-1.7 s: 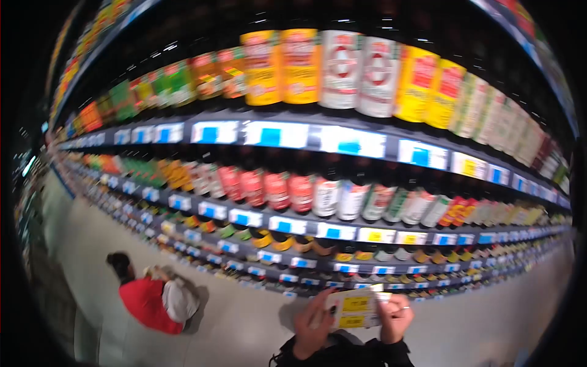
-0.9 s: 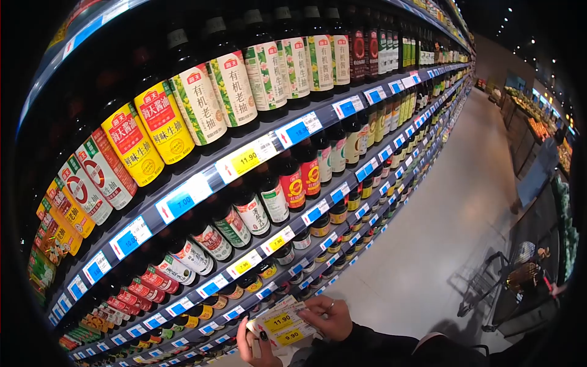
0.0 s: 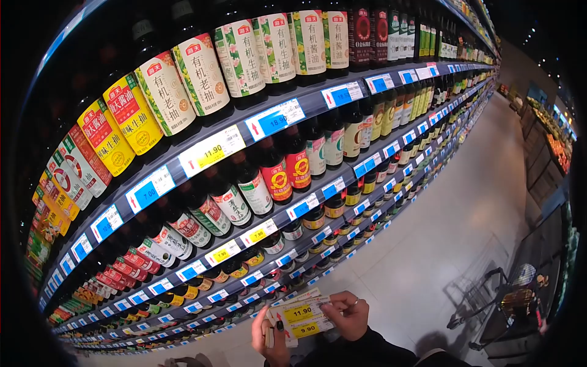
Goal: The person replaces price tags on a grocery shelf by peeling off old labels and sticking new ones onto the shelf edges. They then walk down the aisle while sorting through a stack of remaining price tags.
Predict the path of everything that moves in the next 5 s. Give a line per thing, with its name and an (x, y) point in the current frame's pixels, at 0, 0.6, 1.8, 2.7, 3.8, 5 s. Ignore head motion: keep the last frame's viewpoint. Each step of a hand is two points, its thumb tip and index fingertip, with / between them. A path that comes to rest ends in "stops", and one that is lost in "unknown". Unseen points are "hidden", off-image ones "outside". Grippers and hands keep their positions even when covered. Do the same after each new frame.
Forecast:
stack of yellow price tags: (303, 317) (322, 311) (325, 308) (326, 308) (306, 276) (306, 265)
yellow 11.90 price tag: (303, 312) (323, 304) (325, 302) (326, 303) (303, 269) (305, 258)
yellow 9.90 price tag: (309, 328) (328, 323) (330, 319) (331, 320) (309, 288) (308, 277)
left hand: (275, 325)/(271, 312) (297, 323)/(277, 303) (301, 313)/(298, 322) (298, 312)/(302, 319) (286, 284)/(282, 275) (284, 268)/(285, 269)
right hand: (323, 307)/(326, 302) (348, 296)/(348, 292) (357, 287)/(350, 287) (359, 293)/(351, 291) outside outside

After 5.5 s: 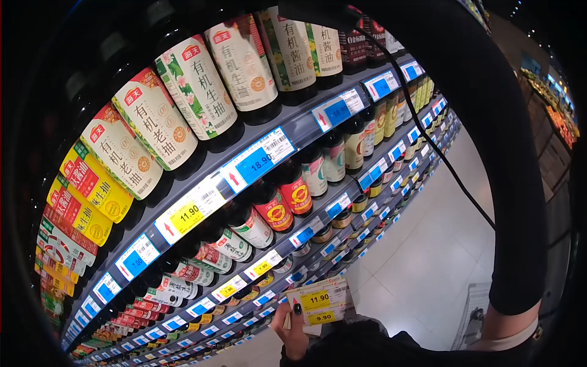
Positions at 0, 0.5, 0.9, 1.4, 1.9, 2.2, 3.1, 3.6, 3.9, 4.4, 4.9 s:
stack of yellow price tags: (321, 304) (310, 296) (286, 302) (304, 302) (319, 311) (308, 301) (318, 287) (323, 297) (321, 296) (326, 299) (328, 302)
yellow 11.90 price tag: (319, 298) (308, 291) (292, 302) (306, 307) (311, 299) (300, 286) (314, 145) (261, 128) (261, 129) (239, 159) (247, 144)
yellow 9.90 price tag: (324, 317) (313, 308) (315, 311) (318, 313) (321, 317) (308, 305) (315, 292) (321, 299) (320, 299) (325, 302) (327, 305)
left hand: (298, 309)/(299, 310) (287, 304)/(285, 306) (301, 312)/(286, 314) (311, 320)/(297, 316) (305, 314)/(303, 308) (290, 299)/(291, 294) (295, 287)/(297, 278) (302, 295)/(306, 289) (300, 295)/(303, 288) (305, 298)/(308, 291) (306, 301)/(310, 294)
right hand: (204, 4)/outside (221, 36)/(220, 12) (308, 320)/(298, 298) (326, 309)/(320, 297) (321, 298)/(319, 288) (308, 282)/(309, 274) (311, 125)/(308, 122) (249, 132)/(246, 117) (251, 136)/(247, 121) (235, 152)/(219, 143) (282, 177)/(253, 140)

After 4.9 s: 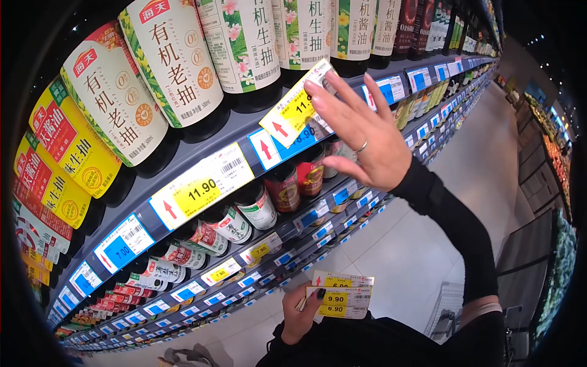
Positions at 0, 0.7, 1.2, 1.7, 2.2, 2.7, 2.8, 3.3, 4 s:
stack of yellow price tags: (341, 295) (334, 301) (333, 301) (330, 299) (331, 296) (333, 294) (334, 292) (329, 295) (315, 297)
yellow 11.90 price tag: (297, 107) (311, 126) (315, 128) (315, 130) (306, 129) (316, 125) (310, 127) (311, 126) (310, 155)
yellow 9.90 price tag: (339, 299) (332, 303) (330, 303) (328, 301) (330, 299) (331, 296) (332, 295) (328, 297) (312, 299)
left hand: (318, 294)/(321, 286) (312, 297)/(313, 291) (308, 296)/(311, 290) (306, 297)/(306, 288) (307, 295)/(311, 290) (308, 294)/(311, 285) (309, 294)/(311, 285) (305, 295)/(307, 287) (286, 301)/(284, 287)
right hand: (328, 156)/(312, 104) (351, 147)/(356, 103) (351, 156)/(348, 121) (293, 191)/(287, 150) (307, 160)/(299, 133) (293, 165)/(278, 134) (285, 176)/(273, 142) (258, 199)/(264, 137) (328, 210)/(317, 178)

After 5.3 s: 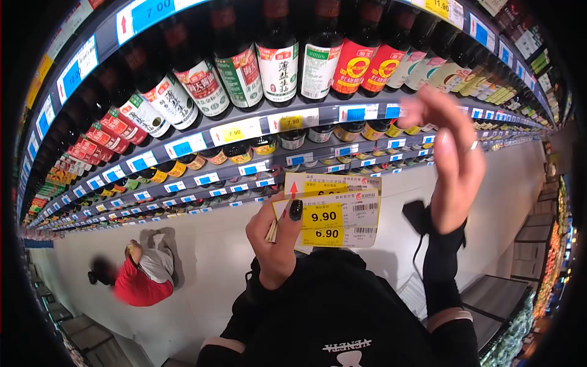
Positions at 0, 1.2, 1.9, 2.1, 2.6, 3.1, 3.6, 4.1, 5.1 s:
stack of yellow price tags: (330, 211) (333, 262) (316, 269) (308, 272) (289, 292) (177, 333) (164, 355) (167, 363) outside
yellow 9.90 price tag: (327, 217) (414, 215) (389, 242) (383, 248) (372, 276) (207, 353) outside outside outside
left hand: (291, 210)/(291, 194) (304, 270)/(310, 258) (287, 280)/(286, 259) (282, 281)/(276, 261) (263, 297)/(259, 279) (168, 339)/(156, 323) (159, 358)/(151, 346) (162, 366)/(154, 356) outside
right hand: (426, 141)/(427, 103) (428, 244)/(443, 224) (408, 252)/(420, 241) (397, 261)/(414, 246) (384, 294)/(402, 278) (223, 359)/(216, 359) outside outside outside

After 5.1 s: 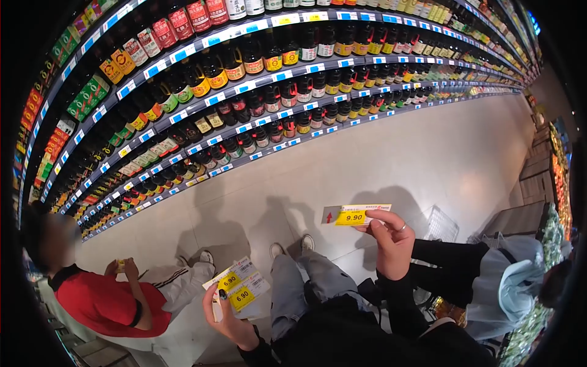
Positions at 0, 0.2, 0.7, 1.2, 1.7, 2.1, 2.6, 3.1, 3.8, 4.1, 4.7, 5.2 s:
stack of yellow price tags: (238, 286) (241, 300) (224, 345) (212, 363) outside outside outside outside outside outside outside outside
yellow 9.90 price tag: (355, 217) (358, 242) (341, 320) (309, 350) (281, 356) (264, 358) (243, 366) outside outside (240, 362) stops
left hand: (224, 300)/(214, 287) (226, 311)/(215, 298) (214, 353)/(202, 340) outside/(193, 358) outside/(187, 364) outside/(187, 366) outside outside outside outside outside outside
right hand: (375, 223)/(370, 213) (376, 253)/(374, 242) (350, 334)/(354, 322) (320, 362)/(323, 352) outside/(294, 360) outside/(277, 365) outside outside outside outside outside outside

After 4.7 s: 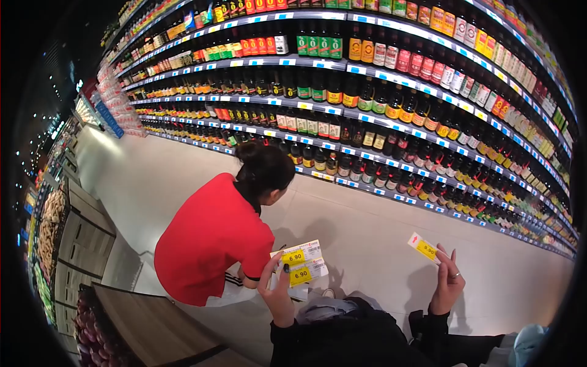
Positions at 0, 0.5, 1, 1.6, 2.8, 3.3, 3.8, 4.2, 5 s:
stack of yellow price tags: (302, 265) (313, 267) (323, 265) (328, 263) (366, 269) (376, 268) (371, 272) (333, 276) (291, 302)
yellow 9.90 price tag: (427, 249) (431, 244) (439, 258) (436, 253) (436, 252) (446, 251) (422, 252) (390, 248) (336, 251)
left hand: (288, 272)/(282, 257) (296, 275)/(292, 258) (306, 273)/(303, 255) (312, 268)/(312, 254) (348, 273)/(352, 261) (356, 272)/(358, 257) (354, 270)/(355, 258) (316, 279)/(314, 264) (280, 315)/(273, 300)
right hand: (439, 264)/(439, 252) (444, 264)/(443, 251) (452, 269)/(450, 266) (455, 262)/(448, 263) (440, 266)/(445, 261) (447, 271)/(450, 263) (435, 268)/(434, 259) (403, 253)/(405, 251) (352, 260)/(351, 255)

